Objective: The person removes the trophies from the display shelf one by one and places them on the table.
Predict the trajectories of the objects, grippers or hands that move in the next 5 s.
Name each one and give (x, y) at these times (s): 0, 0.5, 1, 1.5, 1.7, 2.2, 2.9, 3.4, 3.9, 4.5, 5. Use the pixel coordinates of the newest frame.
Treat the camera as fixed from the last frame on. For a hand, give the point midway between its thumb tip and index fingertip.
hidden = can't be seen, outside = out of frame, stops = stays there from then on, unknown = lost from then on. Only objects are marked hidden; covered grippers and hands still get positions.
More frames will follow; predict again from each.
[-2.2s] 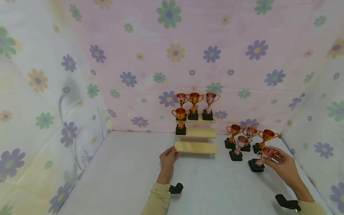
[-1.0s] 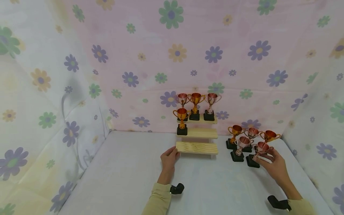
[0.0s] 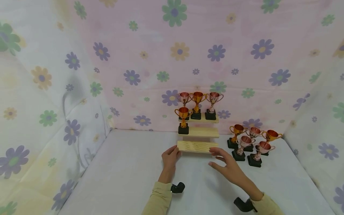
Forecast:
gold trophy: (183, 121) (183, 121) (183, 121) (183, 120) (183, 120) (185, 128) (216, 161) (260, 171) (277, 167) (277, 157) (277, 158)
right hand: (205, 155) (193, 124) (186, 113) (179, 112) (178, 113) (180, 120) (214, 153) (260, 163) (278, 159) (278, 148) (277, 150)

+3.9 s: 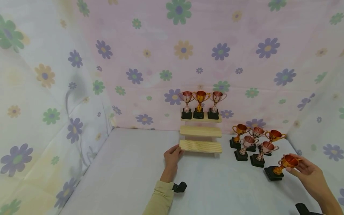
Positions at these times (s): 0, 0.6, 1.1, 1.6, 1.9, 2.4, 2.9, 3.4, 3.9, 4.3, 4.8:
gold trophy: (281, 168) (280, 158) stops
rose-gold trophy: (187, 105) (187, 105) (187, 105) (187, 105) (187, 105) (187, 105) (187, 105) (187, 105) (189, 105) (188, 106) (178, 108)
left hand: (176, 146) (176, 146) (177, 146) (177, 147) (176, 147) (173, 129) (176, 103) (182, 96) (186, 97) (185, 98) (173, 101)
right hand: (281, 159) (281, 148) (280, 151) (282, 168) (252, 177) (218, 154) (216, 148) stops

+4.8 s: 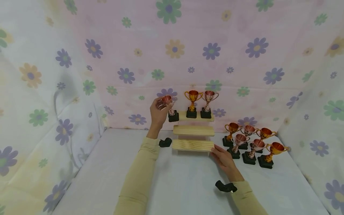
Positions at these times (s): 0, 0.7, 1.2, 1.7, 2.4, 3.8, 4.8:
rose-gold trophy: (170, 108) (160, 121) (165, 128) (162, 128) stops
left hand: (166, 101) (156, 114) (164, 122) (160, 121) (159, 122) (176, 101) (191, 95)

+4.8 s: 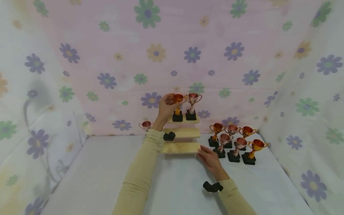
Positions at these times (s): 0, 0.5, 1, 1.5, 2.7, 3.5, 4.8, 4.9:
gold trophy: (178, 107) (176, 113) (163, 129) (143, 147) (134, 135) stops
left hand: (175, 98) (173, 106) (159, 123) (138, 141) (129, 128) (129, 128) (119, 134) (116, 131)

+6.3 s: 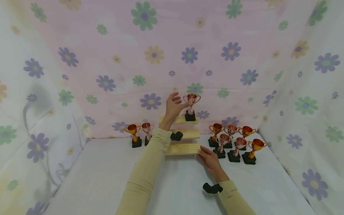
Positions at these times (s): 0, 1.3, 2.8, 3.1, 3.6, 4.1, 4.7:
rose-gold trophy: (191, 107) (191, 107) (181, 131) (157, 143) (126, 144) (119, 139) (119, 138)
left hand: (181, 97) (187, 100) (177, 126) (152, 139) (122, 139) (114, 132) (112, 132)

